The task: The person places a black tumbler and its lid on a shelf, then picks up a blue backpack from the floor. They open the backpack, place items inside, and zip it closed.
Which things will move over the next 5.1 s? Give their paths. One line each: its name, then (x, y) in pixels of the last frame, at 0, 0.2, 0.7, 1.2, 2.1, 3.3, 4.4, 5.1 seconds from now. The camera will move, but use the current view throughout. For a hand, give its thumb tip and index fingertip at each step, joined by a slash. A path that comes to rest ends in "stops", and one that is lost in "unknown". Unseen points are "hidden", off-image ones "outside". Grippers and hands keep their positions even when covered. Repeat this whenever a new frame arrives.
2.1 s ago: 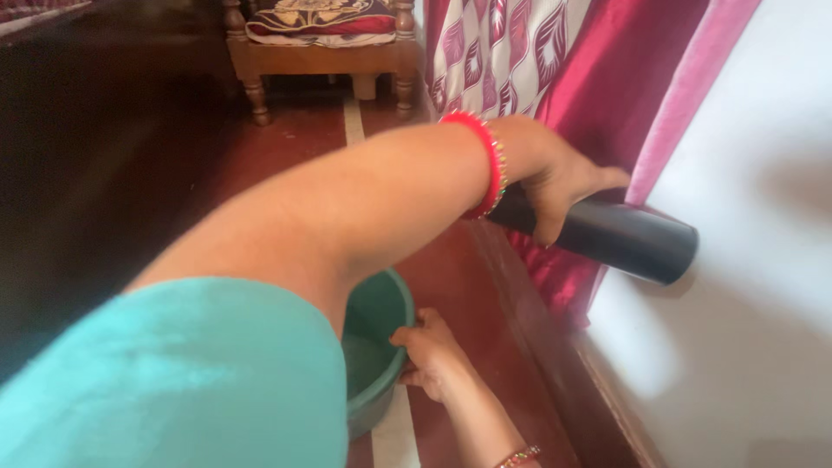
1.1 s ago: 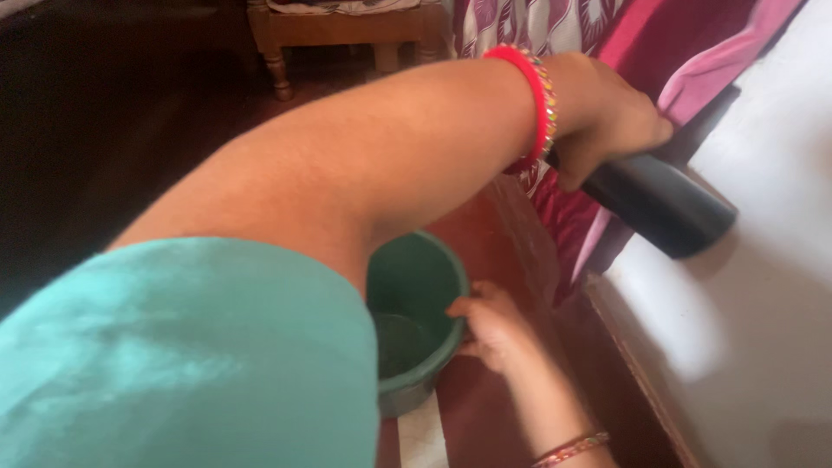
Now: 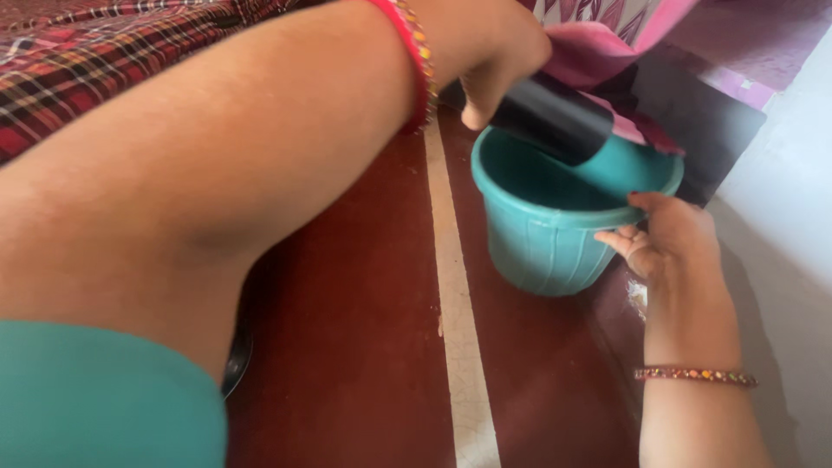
black tumbler bottle: (530, 110) (501, 77) (490, 136) (532, 167) (515, 184) (449, 148) (531, 11) hidden
green plastic bucket: (569, 202) (589, 191) (614, 147) (621, 118) (666, 79) hidden hidden hidden
pink and maroon patterned curtain: (605, 45) (572, 33) (529, 33) (532, 64) hidden hidden hidden hidden
left hand: (481, 127)/(505, 87) (479, 118)/(503, 78) (430, 151)/(447, 121) (483, 192)/(512, 140) (480, 223)/(496, 168) (462, 173)/(459, 152) (579, 23)/(524, 35) unknown
right hand: (637, 199)/(635, 201) (643, 187)/(647, 186) (649, 139)/(660, 139) (631, 119)/(652, 122) (639, 101)/(640, 95) (461, 160)/(448, 157) (571, 75)/(581, 75) unknown

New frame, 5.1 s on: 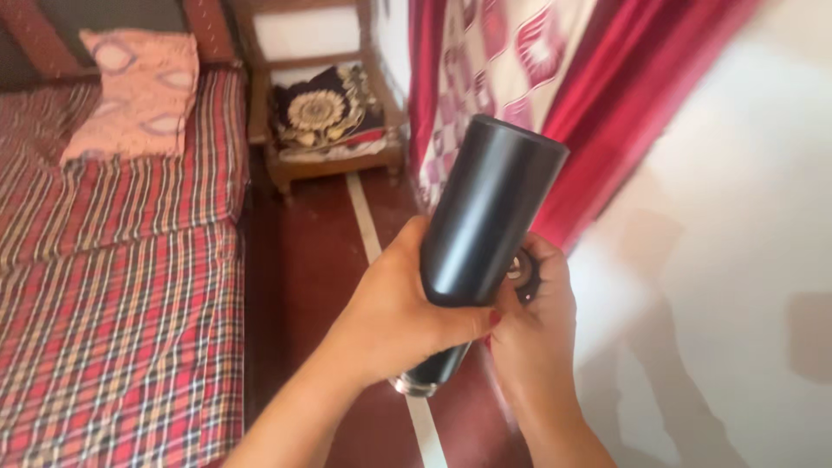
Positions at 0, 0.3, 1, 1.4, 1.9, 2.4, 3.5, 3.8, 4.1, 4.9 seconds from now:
black tumbler bottle: (473, 247) hidden hidden hidden hidden outside outside outside outside outside
round black tumbler lid: (523, 273) hidden hidden hidden outside hidden outside outside outside outside
left hand: (490, 323)/(455, 237) (674, 329)/(639, 186) unknown
right hand: (494, 272)/(506, 242) (649, 257)/(671, 210) outside outside outside outside outside outside outside outside

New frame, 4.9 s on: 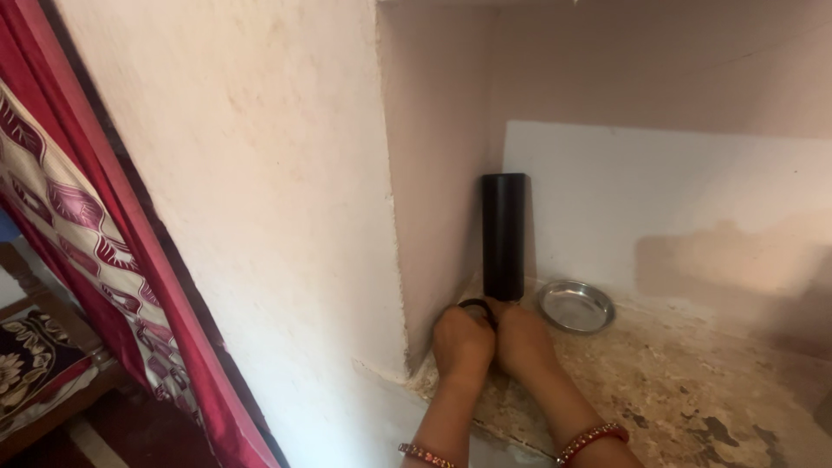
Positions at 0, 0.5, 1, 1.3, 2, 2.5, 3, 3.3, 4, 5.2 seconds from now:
left hand: (481, 316)/(477, 325) (479, 319)/(470, 321) (475, 315)/(471, 312) (468, 309)/(464, 302) (259, 382)/(196, 342) outside unknown
right hand: (489, 318)/(484, 300) (490, 322)/(486, 304) (487, 316)/(486, 299) (468, 307)/(477, 289) (253, 370)/(228, 329) outside unknown

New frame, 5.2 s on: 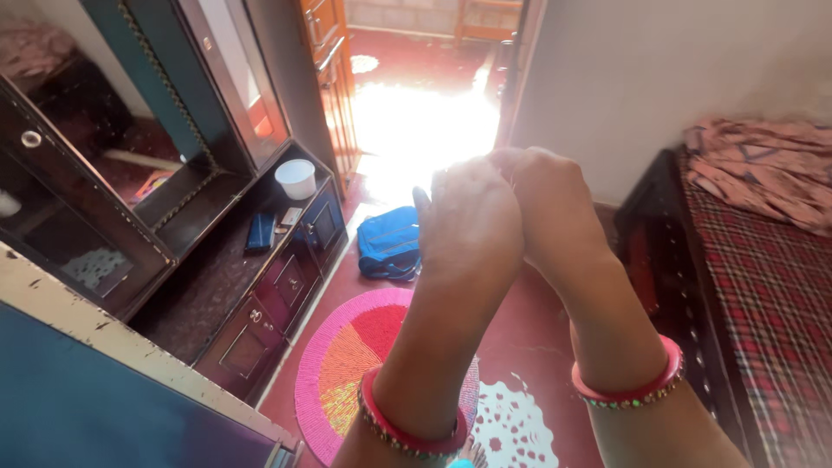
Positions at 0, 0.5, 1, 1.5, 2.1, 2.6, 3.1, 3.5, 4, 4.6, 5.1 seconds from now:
blue zippered backpack: (393, 243) (393, 243) (393, 243) (393, 243) (393, 243) (393, 243) (393, 243) (393, 243) (393, 243) (356, 179) (379, 198)
left hand: (494, 207)/(489, 184) (455, 172)/(454, 164) (444, 171)/(447, 166) (388, 173)/(371, 149) (345, 248)/(334, 224) (346, 266)/(340, 245) (368, 260)/(365, 242) (388, 262)/(385, 247) (393, 265)/(389, 250) (378, 262)/(370, 254) (340, 321)/(333, 310)
right hand: (481, 192)/(484, 181) (459, 162)/(464, 152) (438, 164)/(441, 155) (374, 170)/(376, 159) (338, 244)/(344, 237) (353, 263)/(359, 257) (374, 274)/(381, 271) (396, 273)/(409, 271) (402, 278)/(413, 281) (374, 246)/(375, 246) (403, 270)/(403, 274)

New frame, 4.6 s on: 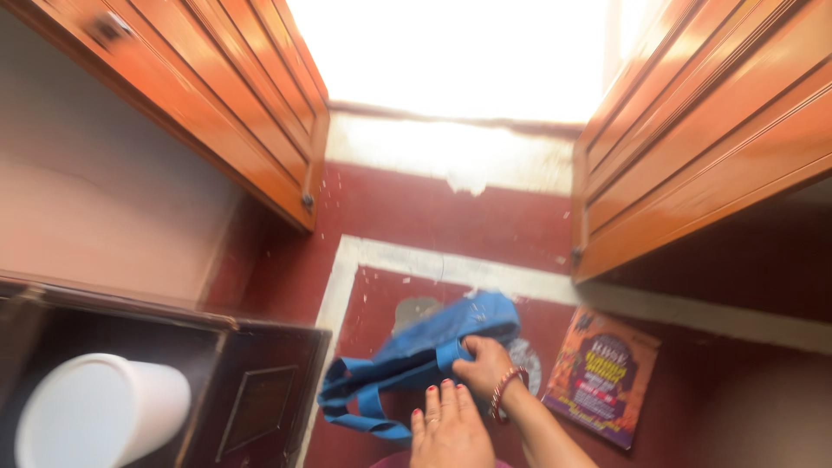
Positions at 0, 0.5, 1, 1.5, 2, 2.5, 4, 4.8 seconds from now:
blue zippered backpack: (422, 351) (515, 436) outside outside outside outside outside outside
left hand: (469, 413)/(455, 385) outside outside outside outside outside outside outside
right hand: (459, 364)/(461, 360) outside outside outside outside outside/(517, 414) outside outside

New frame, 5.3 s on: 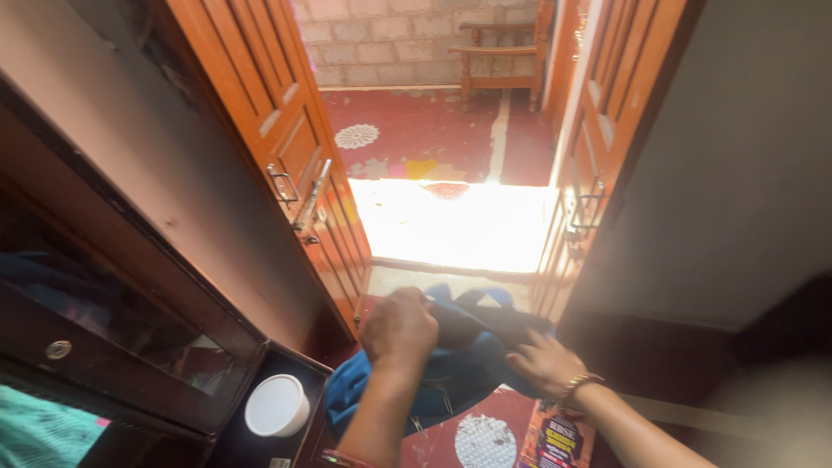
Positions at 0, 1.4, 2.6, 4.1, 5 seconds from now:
blue zippered backpack: (445, 364) (448, 393) (457, 391) (449, 387) (440, 375)
left hand: (429, 305)/(423, 307) (434, 316)/(414, 326) (437, 312)/(417, 329) (442, 307)/(430, 315) (433, 300)/(427, 303)
right hand: (502, 352)/(502, 329) (449, 316)/(448, 319) (461, 308)/(461, 319) (462, 303)/(462, 315) (460, 300)/(461, 311)

